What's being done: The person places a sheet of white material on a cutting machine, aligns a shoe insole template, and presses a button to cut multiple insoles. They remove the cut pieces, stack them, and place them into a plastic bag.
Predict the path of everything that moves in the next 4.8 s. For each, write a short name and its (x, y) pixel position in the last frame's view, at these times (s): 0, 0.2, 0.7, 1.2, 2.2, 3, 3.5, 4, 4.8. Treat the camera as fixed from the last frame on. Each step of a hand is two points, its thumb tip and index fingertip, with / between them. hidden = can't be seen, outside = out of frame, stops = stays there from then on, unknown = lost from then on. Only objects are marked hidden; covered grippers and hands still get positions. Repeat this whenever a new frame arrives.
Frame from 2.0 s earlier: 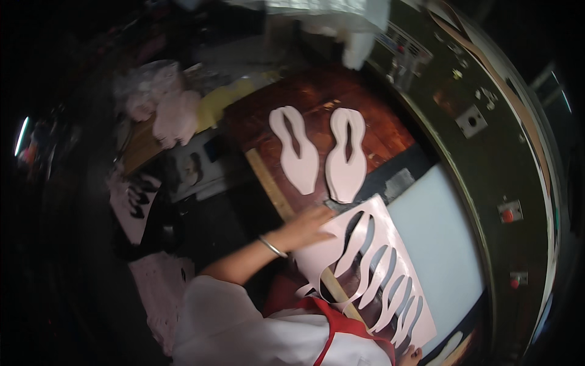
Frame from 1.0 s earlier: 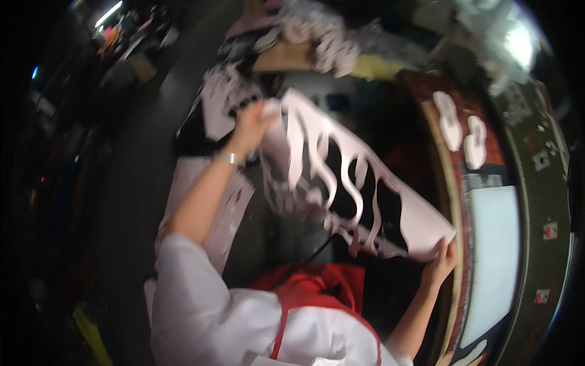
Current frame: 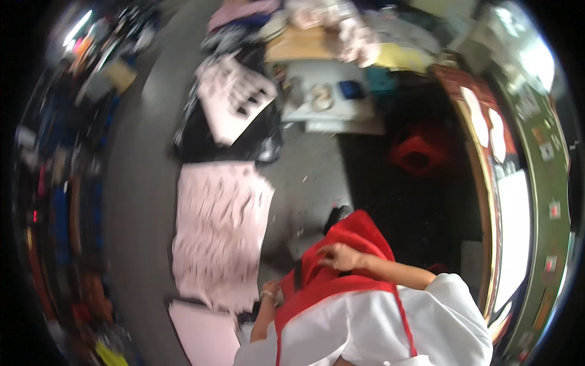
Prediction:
single pink shoe cut-out: (366, 44) (366, 44) (366, 44) (362, 58) (417, 14) (436, 89) (450, 81) (449, 81) (469, 55)
left hand: (275, 281)/(278, 281) (238, 235)/(241, 237) (344, 93)/(343, 92) (368, 44)/(360, 42) (420, 20)/(419, 16) (435, 85)/(440, 91) (449, 76)/(456, 83) (446, 78)/(452, 84) (466, 22)/(469, 22)
right hand: (321, 262)/(319, 252) (345, 231)/(342, 223) (420, 144)/(417, 140) (422, 94)/(421, 95) (481, 148)/(483, 150) (467, 138)/(464, 133) (469, 92)/(468, 90) (454, 82)/(457, 78) (447, 83)/(456, 76)

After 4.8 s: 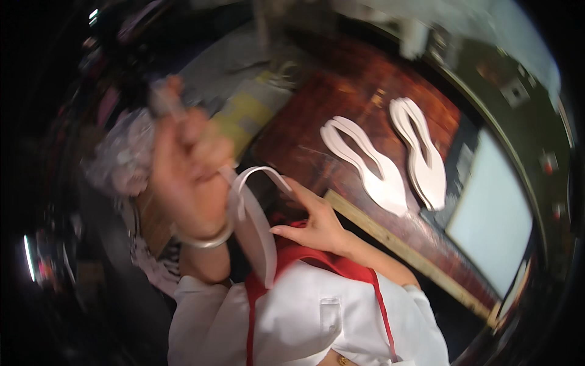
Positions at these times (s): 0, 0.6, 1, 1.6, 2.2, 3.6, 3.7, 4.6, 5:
stack of pink shoe cut-outs: (420, 156) (420, 156) (420, 156) (420, 156) (409, 162) (349, 93) (298, 103) (160, 179) (184, 154)
single pink shoe cut-out: (247, 215) (304, 147) (402, 138) (422, 160) (414, 163) hidden hidden hidden hidden
left hand: (168, 118)/(184, 77) (259, 95)/(260, 76) (368, 76)/(370, 55) (432, 107)/(451, 106) (415, 163)/(421, 152) (334, 106)/(333, 75) (277, 127)/(273, 99) (152, 167)/(148, 151) (143, 191)/(140, 185)
right hand: (275, 236)/(285, 175) (294, 191)/(294, 187) (409, 185)/(401, 178) (435, 194)/(453, 192) (406, 195)/(439, 179) (480, 143)/(457, 74) (401, 91)/(407, 64) (192, 195)/(204, 177) (187, 161)/(198, 155)

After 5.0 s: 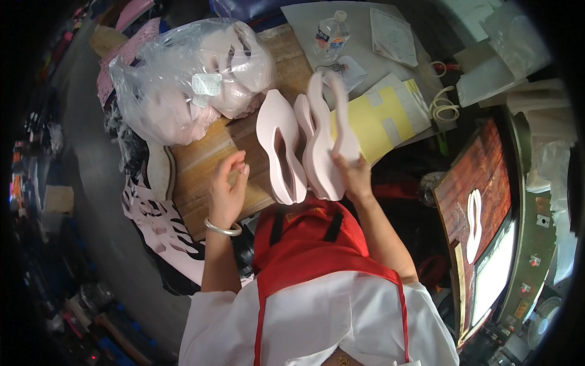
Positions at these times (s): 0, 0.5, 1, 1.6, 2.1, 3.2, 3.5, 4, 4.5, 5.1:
stack of pink shoe cut-outs: (329, 139) (319, 144) (316, 142) (313, 145) (313, 145) (315, 140) (317, 139) (320, 144) stops
single pink shoe cut-out: hidden hidden hidden hidden hidden hidden hidden (319, 153) (315, 152) (305, 77)
left hand: (246, 169)/(241, 155) (259, 170)/(257, 156) (270, 130)/(292, 121) (269, 126)/(287, 116) (265, 129)/(288, 121) (314, 154)/(298, 143) (320, 172)/(302, 152) (329, 159)/(338, 156) (318, 144)/(329, 140) (283, 92)/(285, 88)
right hand: (334, 151)/(341, 146) (331, 161)/(350, 168) (315, 185)/(340, 167) (344, 193)/(352, 181) (342, 189)/(349, 180) (338, 165)/(347, 152) (327, 162)/(339, 140) (363, 164)/(365, 158) (361, 199)/(361, 194) (364, 191)/(362, 188)

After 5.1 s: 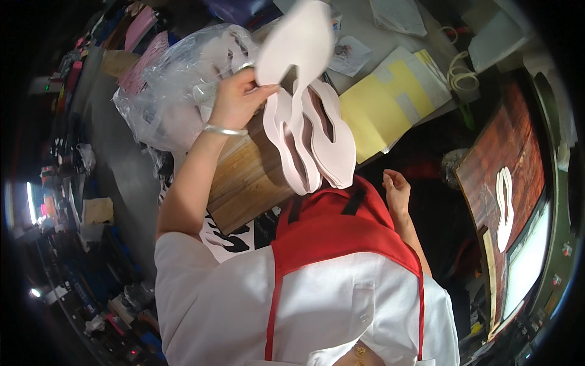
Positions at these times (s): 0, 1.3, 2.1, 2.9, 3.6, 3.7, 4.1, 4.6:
clear plastic bag: hidden (505, 44) (491, 57) (261, 280) (229, 287) (230, 284) (251, 290) (316, 201)
left hand: (274, 87)/(275, 83) (446, 51)/(451, 45) (434, 146)/(435, 142) (261, 251)/(254, 241) (269, 257)/(257, 254) (280, 259)/(265, 256) (210, 251)/(208, 255) (248, 213)/(244, 215)
right hand: (385, 175)/(384, 171) (413, 154)/(408, 153) (483, 139)/(487, 127) (290, 245)/(277, 224) (257, 262)/(259, 257) (263, 261)/(265, 259) (349, 251)/(353, 249) (429, 148)/(424, 140)

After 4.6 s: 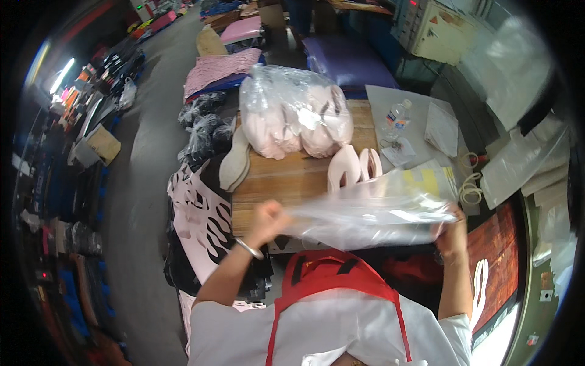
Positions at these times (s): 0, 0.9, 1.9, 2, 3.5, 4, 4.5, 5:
clear plastic bag: (366, 215) (393, 130) (356, 214) (356, 213) (362, 206) (361, 192) (356, 192) (351, 200)
left hand: (287, 216)/(283, 217) (275, 132)/(272, 121) (321, 225)/(321, 227) (322, 225)/(321, 226) (308, 196)/(315, 187) (327, 168)/(329, 166) (330, 170)/(328, 161) (316, 203)/(318, 202)
right hand: (438, 214)/(437, 208) (451, 165)/(461, 152) (374, 231)/(375, 224) (375, 231)/(377, 224) (396, 192)/(391, 192) (393, 174)/(388, 176) (386, 173)/(384, 172) (380, 200)/(386, 202)

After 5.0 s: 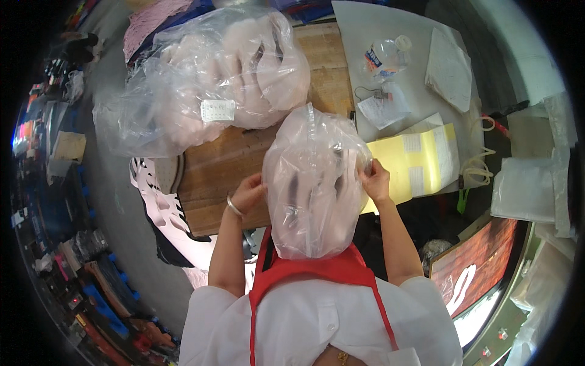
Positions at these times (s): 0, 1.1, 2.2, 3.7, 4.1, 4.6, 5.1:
clear plastic bag: (314, 183) (319, 188) (317, 190) (311, 178) (313, 178) (328, 160) (318, 171)
left hand: (271, 186)/(275, 179) (283, 203)/(275, 200) (265, 196)/(277, 194) (260, 151)/(267, 155) (271, 158)/(276, 152) (296, 143)/(300, 147) (294, 148)/(300, 151)
right hand: (357, 168)/(366, 170) (359, 193)/(359, 191) (374, 191)/(363, 184) (356, 167)/(352, 168) (354, 171)/(360, 173) (359, 154)/(352, 154) (358, 161)/(342, 157)

